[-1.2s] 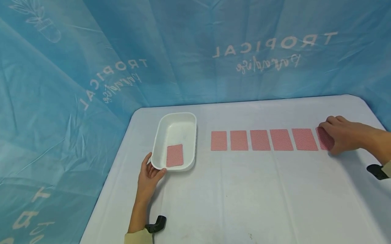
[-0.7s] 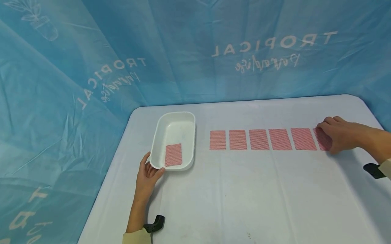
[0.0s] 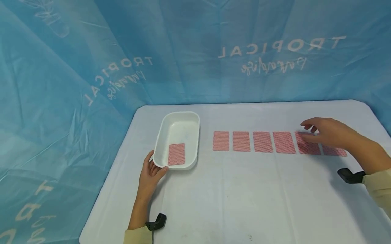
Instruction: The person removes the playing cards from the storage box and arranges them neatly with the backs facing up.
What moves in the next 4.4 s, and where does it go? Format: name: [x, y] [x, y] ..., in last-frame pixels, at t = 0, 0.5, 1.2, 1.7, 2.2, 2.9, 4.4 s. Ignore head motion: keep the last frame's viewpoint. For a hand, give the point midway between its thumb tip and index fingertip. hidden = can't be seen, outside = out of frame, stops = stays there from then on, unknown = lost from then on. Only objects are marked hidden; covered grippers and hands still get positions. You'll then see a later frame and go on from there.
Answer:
right hand: [303, 133] [259, 127] [213, 132] [194, 138] [183, 144] [177, 155] [177, 159]

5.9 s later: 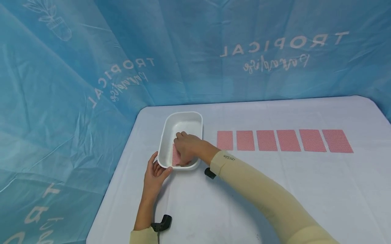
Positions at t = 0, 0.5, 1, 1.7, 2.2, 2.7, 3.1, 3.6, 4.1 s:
red-backed playing card: [179, 155] [179, 154] [179, 155] [180, 153] [181, 151] [182, 145] [186, 145] [189, 148] [196, 150]
right hand: [180, 155] [180, 157] [181, 158] [181, 158] [181, 155] [180, 146] [185, 148] [190, 151] [197, 151]

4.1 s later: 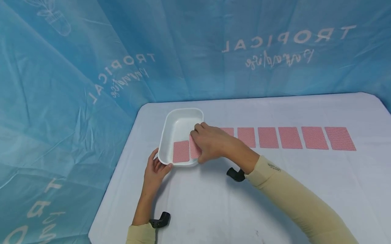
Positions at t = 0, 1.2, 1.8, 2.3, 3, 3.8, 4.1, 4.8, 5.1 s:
red-backed playing card: [197, 147] [218, 153] [224, 157] [225, 158] stops
right hand: [198, 149] [216, 156] [223, 159] [223, 161] [223, 162] [213, 147] [207, 142] [195, 140] [191, 142]

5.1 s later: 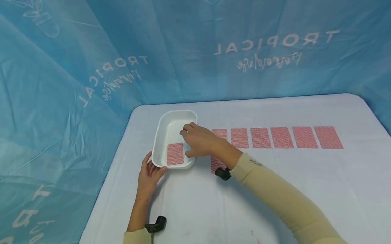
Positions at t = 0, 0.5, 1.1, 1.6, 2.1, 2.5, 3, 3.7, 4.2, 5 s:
right hand: [185, 143] [182, 149] [179, 155] [176, 157] stops

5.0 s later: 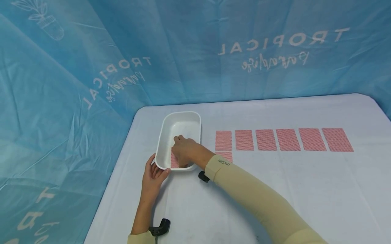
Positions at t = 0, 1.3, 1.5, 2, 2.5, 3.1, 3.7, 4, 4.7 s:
red-backed playing card: [178, 157] [178, 156] [179, 155] [178, 153] [179, 150] [180, 148] [185, 147] [189, 146] [196, 145]
right hand: [180, 161] [182, 160] [181, 160] [181, 157] [179, 153] [180, 151] [187, 149] [191, 148] [198, 147]

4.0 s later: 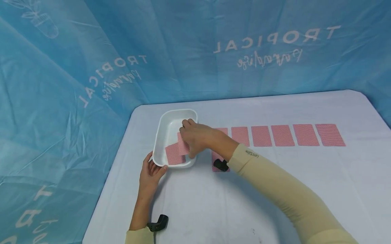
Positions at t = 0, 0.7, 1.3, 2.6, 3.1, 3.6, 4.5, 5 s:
red-backed playing card: [186, 144] [193, 142] [197, 142] [211, 144] [219, 144] [225, 147] [236, 154] [239, 156]
right hand: [188, 146] [194, 144] [198, 144] [212, 146] [219, 147] [226, 149] [236, 156] [239, 157]

